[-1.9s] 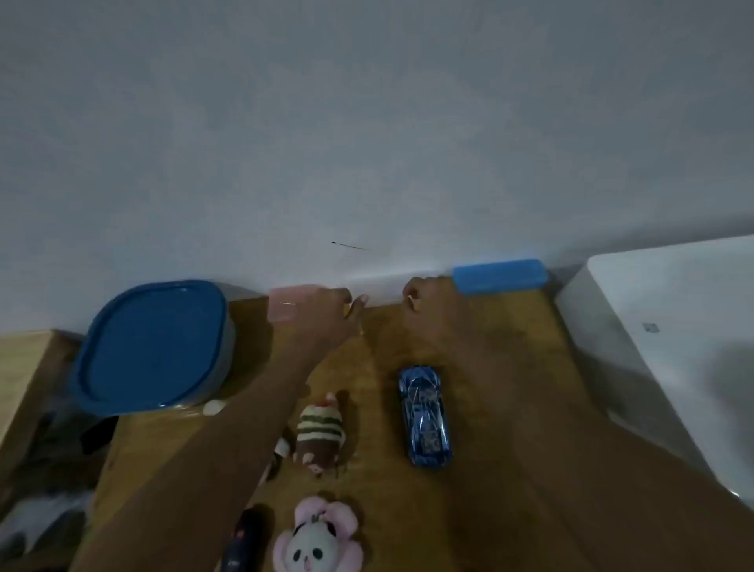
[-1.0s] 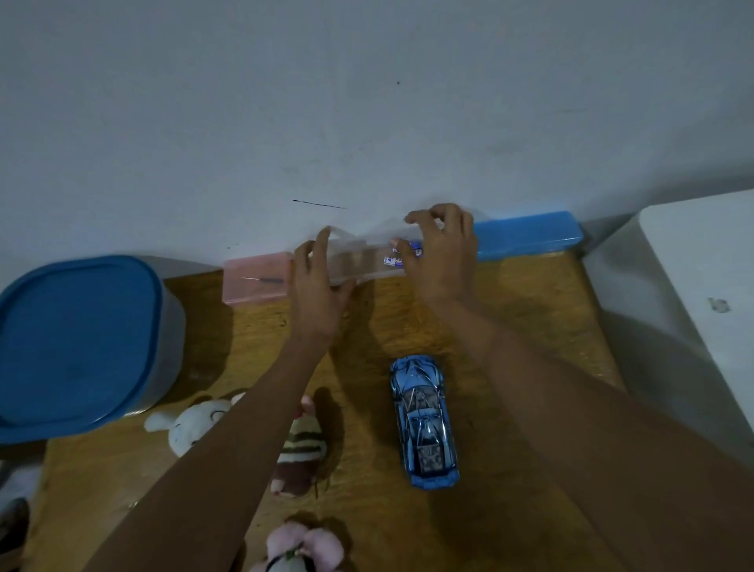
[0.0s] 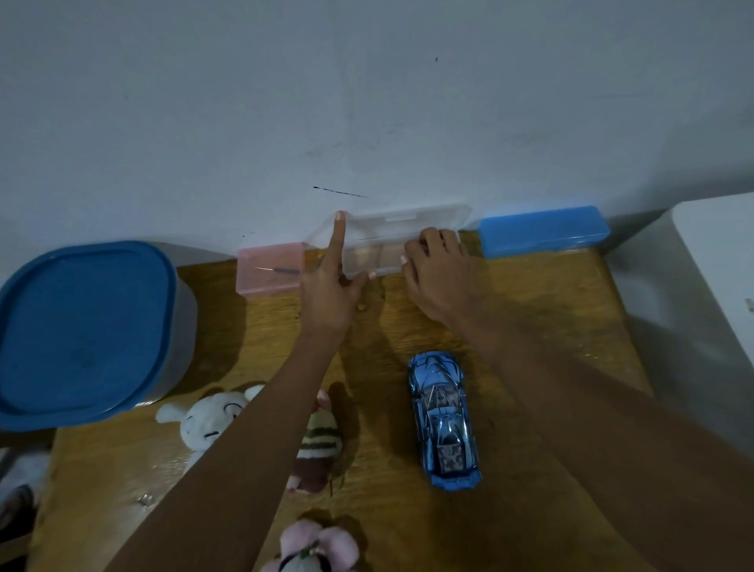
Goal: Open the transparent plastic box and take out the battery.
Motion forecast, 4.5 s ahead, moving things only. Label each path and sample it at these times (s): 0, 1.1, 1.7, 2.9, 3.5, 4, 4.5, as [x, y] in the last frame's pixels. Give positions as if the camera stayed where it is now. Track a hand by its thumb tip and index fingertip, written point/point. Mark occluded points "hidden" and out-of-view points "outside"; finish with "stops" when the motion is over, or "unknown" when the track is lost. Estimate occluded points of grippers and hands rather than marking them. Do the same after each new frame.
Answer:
left hand: [367, 273]/[329, 213] [370, 275]/[333, 214] [367, 275]/[331, 216] [369, 273]/[328, 216] [373, 269]/[356, 248] [367, 276]/[357, 248] [259, 292]/[237, 255]
right hand: [408, 258]/[416, 251] [403, 273]/[417, 266] [412, 293]/[418, 281] [444, 239]/[456, 210] [426, 260]/[442, 235] [425, 260]/[437, 241] [293, 285]/[291, 250]

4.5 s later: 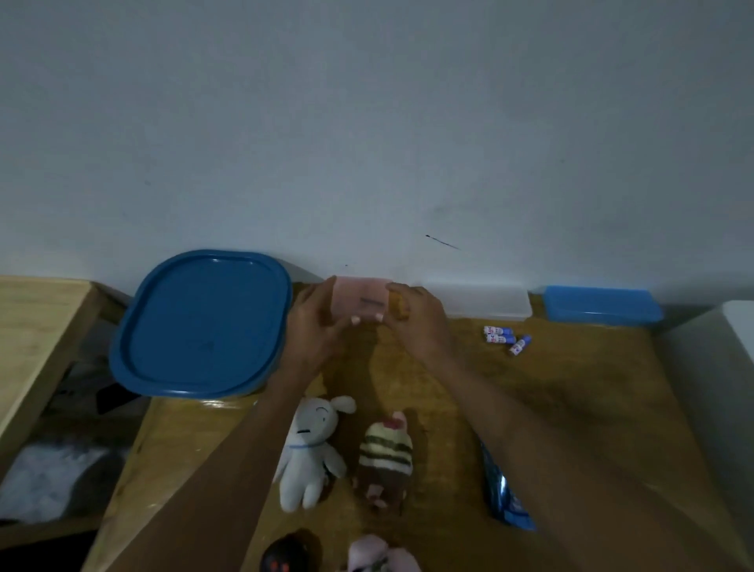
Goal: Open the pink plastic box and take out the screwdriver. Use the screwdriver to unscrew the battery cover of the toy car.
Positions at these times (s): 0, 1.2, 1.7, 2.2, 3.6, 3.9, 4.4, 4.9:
small black screwdriver: [369, 302] [369, 302] [369, 302] [364, 306] [389, 302] [446, 305] [597, 396] [605, 421]
blue toy car: [504, 489] [504, 489] [504, 489] [504, 489] [504, 489] [504, 489] [514, 461] [505, 446]
left hand: [361, 313]/[344, 280] [354, 317]/[326, 265] [361, 320]/[331, 266] [358, 321]/[331, 266] [356, 329]/[344, 288] [404, 330]/[393, 309] [577, 468]/[524, 389] [561, 487]/[513, 397]
right hand: [383, 313]/[386, 284] [382, 275]/[393, 262] [383, 290]/[396, 256] [375, 302]/[378, 295] [389, 315]/[387, 297] [448, 323]/[455, 314] [591, 413]/[596, 409] [598, 440]/[607, 437]

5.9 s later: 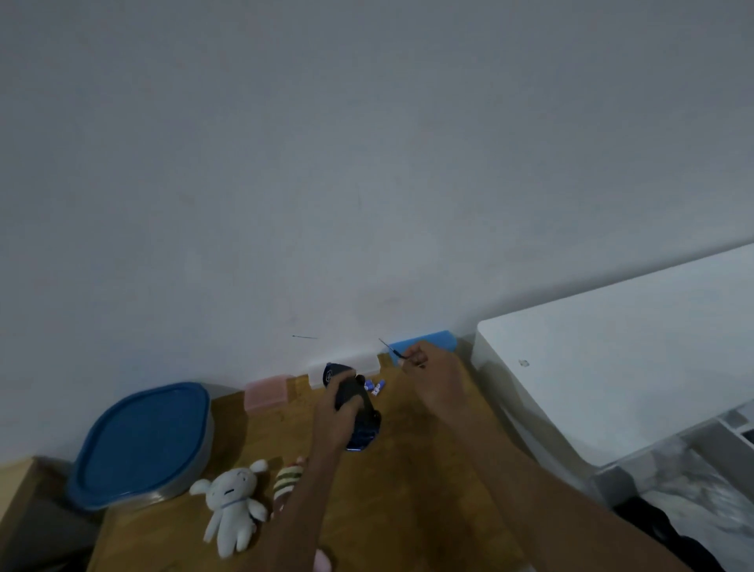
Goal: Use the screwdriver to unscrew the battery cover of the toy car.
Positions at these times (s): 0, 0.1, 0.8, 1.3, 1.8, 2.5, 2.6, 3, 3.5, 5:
small black screwdriver: [396, 351] [392, 349] [382, 366] [374, 369] [371, 372] [372, 364] [373, 362] [369, 359] [369, 352] [373, 352]
left hand: [357, 402]/[361, 377] [360, 404]/[355, 372] [369, 412]/[354, 377] [371, 415]/[353, 382] [370, 419]/[351, 387] [369, 417]/[351, 386] [370, 417]/[351, 386] [370, 413]/[350, 386] [371, 407]/[351, 381] [375, 404]/[355, 378]
right hand: [405, 360]/[405, 361] [401, 357]/[402, 357] [387, 361]/[387, 356] [377, 358]/[380, 354] [375, 362]/[377, 357] [372, 362]/[372, 354] [371, 363]/[371, 353] [366, 362]/[368, 351] [368, 355]/[368, 340] [372, 354]/[369, 339]

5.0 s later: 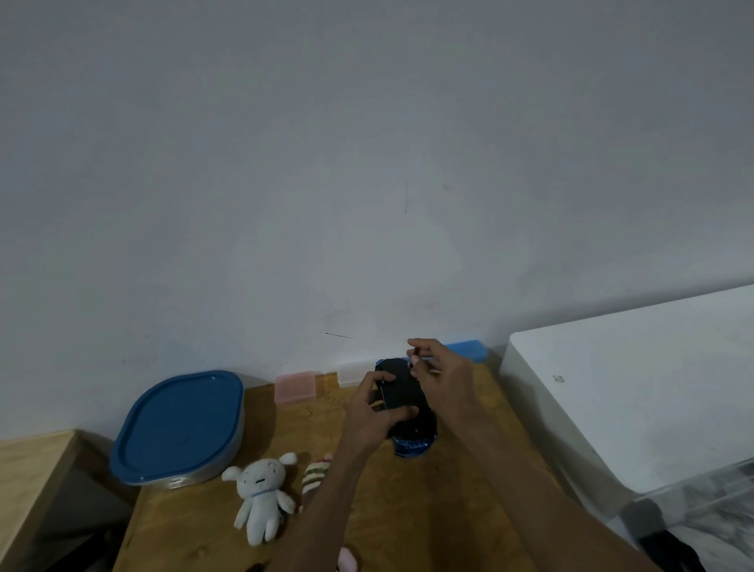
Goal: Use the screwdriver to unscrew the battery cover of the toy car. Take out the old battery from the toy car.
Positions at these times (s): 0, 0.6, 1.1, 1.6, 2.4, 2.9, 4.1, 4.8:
small black screwdriver: [415, 356] [413, 355] [414, 355] [409, 354] [413, 350] [442, 417] hidden [436, 496]
blue toy car: [406, 407] [406, 408] [407, 408] [404, 406] [399, 405] [392, 427] [373, 446] [371, 445]
black battery cover: [402, 395] [402, 395] [402, 395] [402, 395] [402, 395] [402, 395] [361, 441] [400, 442]
left hand: [415, 408]/[395, 380] [416, 410]/[396, 383] [418, 411]/[397, 383] [417, 410]/[394, 381] [411, 412]/[392, 383] [402, 437]/[386, 408] [382, 461]/[369, 427] [382, 468]/[367, 422]
right hand: [413, 358]/[411, 343] [411, 359]/[412, 344] [414, 360]/[415, 342] [411, 361]/[412, 345] [412, 356]/[419, 338] [443, 423]/[446, 413] [381, 433]/[378, 418] [422, 425]/[420, 421]

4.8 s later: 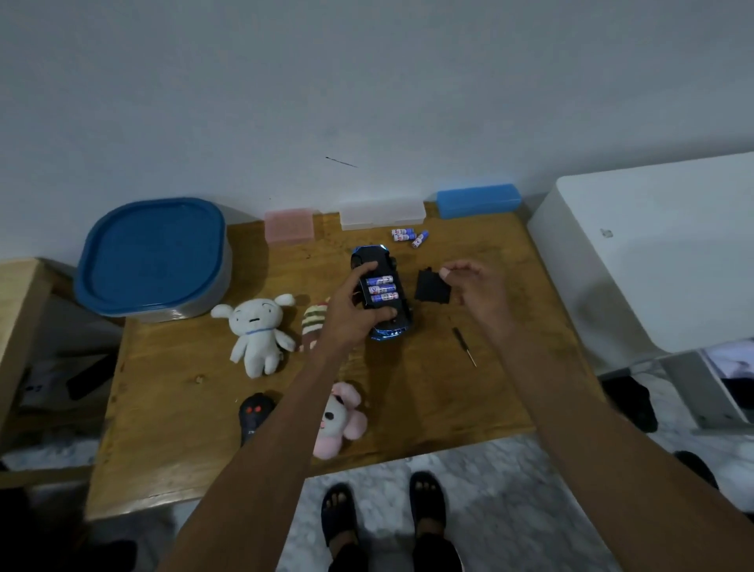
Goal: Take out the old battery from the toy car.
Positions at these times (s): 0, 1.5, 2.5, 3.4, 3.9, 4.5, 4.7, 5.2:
blue toy car: [382, 291] [395, 289] [397, 294] [401, 288] [397, 281] stops
black battery cover: [432, 287] [437, 349] stops
blue and white battery: [379, 281] [394, 280] hidden hidden hidden [433, 279] [436, 279] [442, 285]
blue and white battery: [382, 289] [382, 289] [393, 293] [408, 283] hidden hidden hidden [434, 284]
blue and white battery: [384, 297] [384, 297] [384, 297] [384, 297] [384, 297] [406, 286] stops
left hand: [393, 316]/[377, 267] [411, 328]/[390, 268] [410, 332]/[391, 267] [413, 327]/[395, 260] [407, 321]/[385, 253] stops
right hand: [443, 273]/[442, 269] [407, 273]/[408, 272] [396, 295]/[391, 288] [393, 284]/[394, 283] [427, 241]/[415, 252] [412, 276]/[417, 280] [411, 278]/[416, 283] [408, 276]/[420, 278]

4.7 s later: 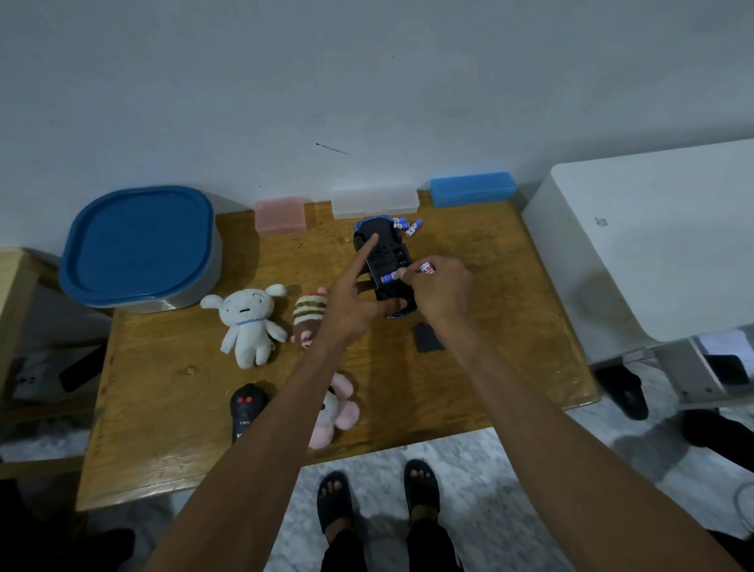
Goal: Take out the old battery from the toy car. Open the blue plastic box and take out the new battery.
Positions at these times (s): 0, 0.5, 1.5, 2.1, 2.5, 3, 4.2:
blue toy car: [386, 267] [385, 268] [385, 294] [375, 285] stops
blue and white battery: [426, 268] [432, 273] [459, 274] [497, 217] [506, 201] hidden hidden
blue and white battery: [394, 276] [394, 276] [446, 290] [496, 228] hidden hidden hidden
left hand: [403, 306]/[376, 241] [401, 307]/[375, 243] [384, 328]/[373, 268] [448, 228]/[432, 199] [461, 204]/[451, 177] [453, 203]/[444, 182] [453, 206]/[441, 164]
right hand: [401, 266]/[406, 271] [398, 264]/[410, 266] [452, 271]/[439, 265] [480, 218]/[478, 212] [487, 192]/[493, 183] [487, 193]/[496, 178] [465, 175]/[471, 186]

